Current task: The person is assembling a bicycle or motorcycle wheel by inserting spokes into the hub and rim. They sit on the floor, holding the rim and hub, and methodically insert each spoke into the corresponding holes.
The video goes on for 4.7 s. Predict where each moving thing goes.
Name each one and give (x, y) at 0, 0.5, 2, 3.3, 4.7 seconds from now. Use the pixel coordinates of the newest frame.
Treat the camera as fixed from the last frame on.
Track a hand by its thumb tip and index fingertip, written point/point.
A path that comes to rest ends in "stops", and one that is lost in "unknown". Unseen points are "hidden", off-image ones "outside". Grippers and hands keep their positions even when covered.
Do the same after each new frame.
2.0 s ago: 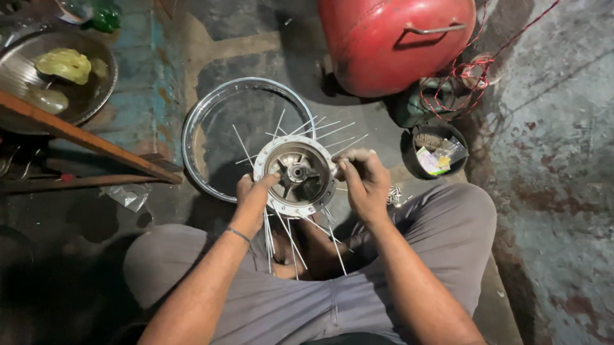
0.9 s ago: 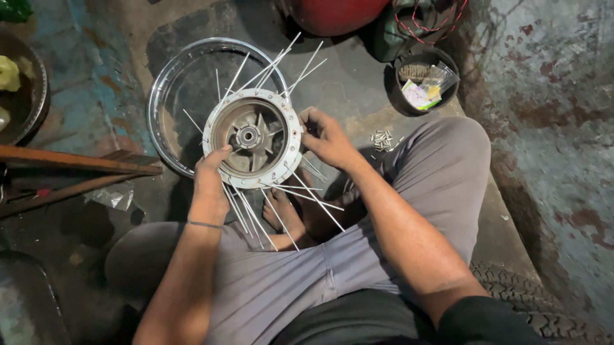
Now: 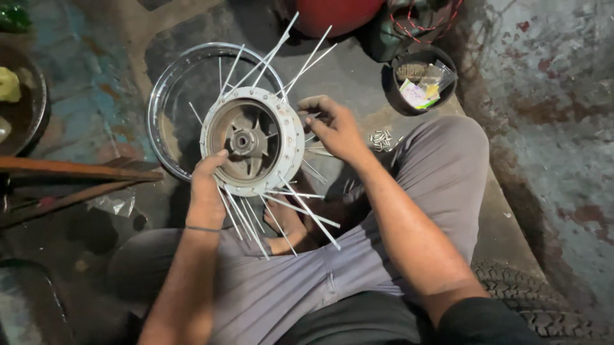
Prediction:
silver wheel hub with spokes: (250, 142) (253, 147) (260, 146) (275, 145) (270, 149)
left hand: (221, 154)/(230, 147) (223, 158)/(232, 150) (231, 156)/(237, 143) (250, 154)/(253, 144) (245, 158)/(245, 144)
right hand: (307, 121)/(301, 104) (298, 125)/(301, 118) (302, 115)/(297, 108) (312, 115)/(304, 108) (313, 108)/(308, 101)

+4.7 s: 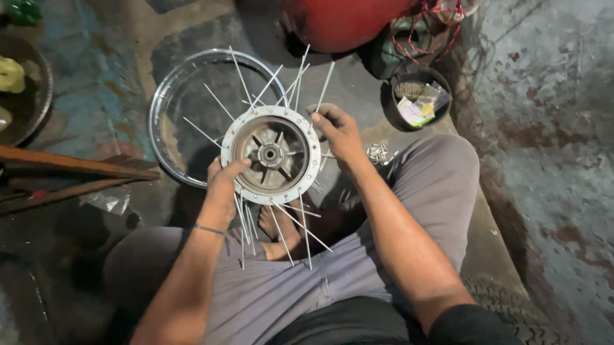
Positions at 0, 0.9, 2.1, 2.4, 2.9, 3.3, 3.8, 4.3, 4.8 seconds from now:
silver wheel hub with spokes: (271, 155) (266, 152) (245, 137) (247, 136) (246, 138) (247, 138) (247, 136) (240, 138) (247, 141)
left hand: (245, 162)/(247, 149) (239, 160)/(243, 148) (223, 153)/(224, 144) (224, 152)/(230, 145) (225, 152)/(232, 147) (226, 151)/(220, 146) (226, 147)/(203, 153) (219, 149)/(201, 155) (228, 153)/(223, 146)
right hand: (315, 119)/(310, 112) (314, 118)/(304, 116) (296, 161)/(295, 156) (295, 157)/(298, 134) (291, 152)/(294, 144) (319, 129)/(324, 126) (294, 164)/(298, 155) (303, 136)/(300, 125) (300, 150)/(297, 139)

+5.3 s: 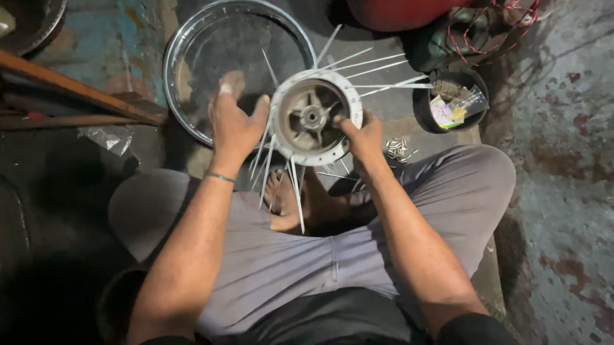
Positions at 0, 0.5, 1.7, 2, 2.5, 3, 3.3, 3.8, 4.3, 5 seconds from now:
silver wheel hub with spokes: (316, 117) (336, 97) (282, 119) (290, 135) (260, 115) (293, 132) (294, 130) (274, 116) (275, 112) (289, 130)
left hand: (270, 100)/(253, 83) (295, 115)/(288, 104) (252, 124)/(259, 109) (258, 136)/(263, 115) (232, 121)/(236, 112) (267, 135)/(267, 115) (266, 129)/(269, 120) (253, 119)/(254, 110) (248, 118)/(255, 105) (260, 129)/(259, 117)
right hand: (337, 118)/(341, 108) (355, 113)/(358, 104) (331, 108)/(328, 99) (330, 107)/(325, 105) (353, 98)/(347, 102) (329, 118)/(323, 121) (342, 110)/(345, 111) (356, 104)/(378, 79) (343, 104)/(343, 85) (330, 125)/(334, 106)

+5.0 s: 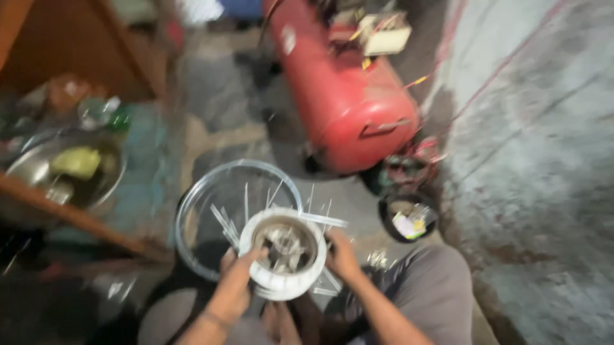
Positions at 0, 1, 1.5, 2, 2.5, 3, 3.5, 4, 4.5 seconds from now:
silver wheel hub with spokes: (283, 252) (308, 231) (289, 243) (295, 249) (290, 252) (301, 255) (314, 258) (314, 254) (301, 253)
left hand: (259, 254)/(258, 244) (289, 229)/(288, 218) (269, 241)/(272, 233) (269, 246)/(278, 238) (268, 250)/(274, 242) (281, 252)/(283, 245) (295, 252)/(295, 245) (296, 247)/(297, 244) (281, 251)/(283, 242)
right hand: (316, 246)/(317, 229) (394, 227)/(405, 214) (343, 270)/(348, 231) (327, 260)/(326, 251) (342, 245)/(346, 239) (342, 249)/(337, 251) (348, 245)/(347, 260) (412, 224)/(405, 226) (347, 253)/(350, 254)

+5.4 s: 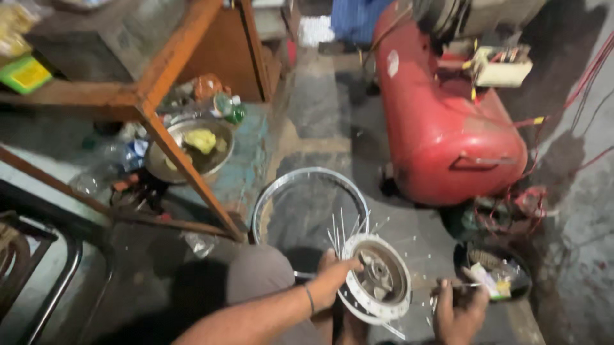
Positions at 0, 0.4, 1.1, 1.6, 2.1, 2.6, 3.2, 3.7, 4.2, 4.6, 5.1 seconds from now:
silver wheel hub with spokes: (374, 278) (374, 275) (370, 263) (376, 262) (370, 272) (368, 270) (361, 279) (360, 283) (358, 283) (355, 275) (360, 280)
left hand: (359, 266)/(360, 262) (358, 264)/(362, 260) (353, 250)/(354, 253) (356, 251)/(356, 252) (358, 262)/(357, 257) (358, 262)/(356, 256) (342, 269)/(346, 255) (341, 272)/(345, 260) (340, 272)/(343, 259) (336, 264)/(340, 252) (343, 269)/(346, 257)
right hand: (445, 284)/(462, 275) (414, 278)/(415, 264) (410, 281)/(413, 277) (413, 273)/(425, 262) (409, 278)/(413, 268) (417, 287)/(414, 274) (411, 277)/(400, 271) (399, 288)/(408, 261) (402, 295)/(410, 257) (394, 288)/(402, 267) (400, 280)/(401, 274)

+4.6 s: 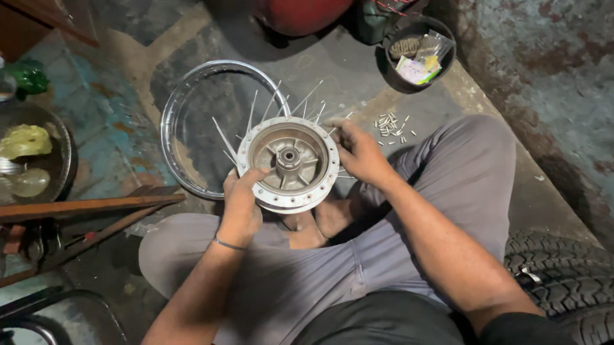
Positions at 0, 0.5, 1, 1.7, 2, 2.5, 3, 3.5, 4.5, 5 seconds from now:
silver wheel hub with spokes: (288, 164) (294, 165) (281, 158) (294, 164) (298, 169) (300, 169) (303, 172) (301, 169) (288, 157) (295, 165)
left hand: (261, 170)/(261, 154) (271, 170)/(269, 154) (256, 166)/(256, 151) (264, 173)/(266, 155) (272, 175)/(272, 156) (273, 175)/(273, 157) (279, 175)/(276, 158) (274, 175)/(275, 157) (264, 163)/(261, 148) (274, 167)/(265, 152)
right hand: (331, 147)/(327, 122) (332, 136)/(330, 129) (342, 137)/(336, 130) (358, 110)/(365, 100) (344, 123)/(369, 81) (335, 128)/(333, 124) (331, 134)/(348, 92) (332, 133)/(341, 105) (321, 154)/(339, 116) (364, 133)/(365, 127)

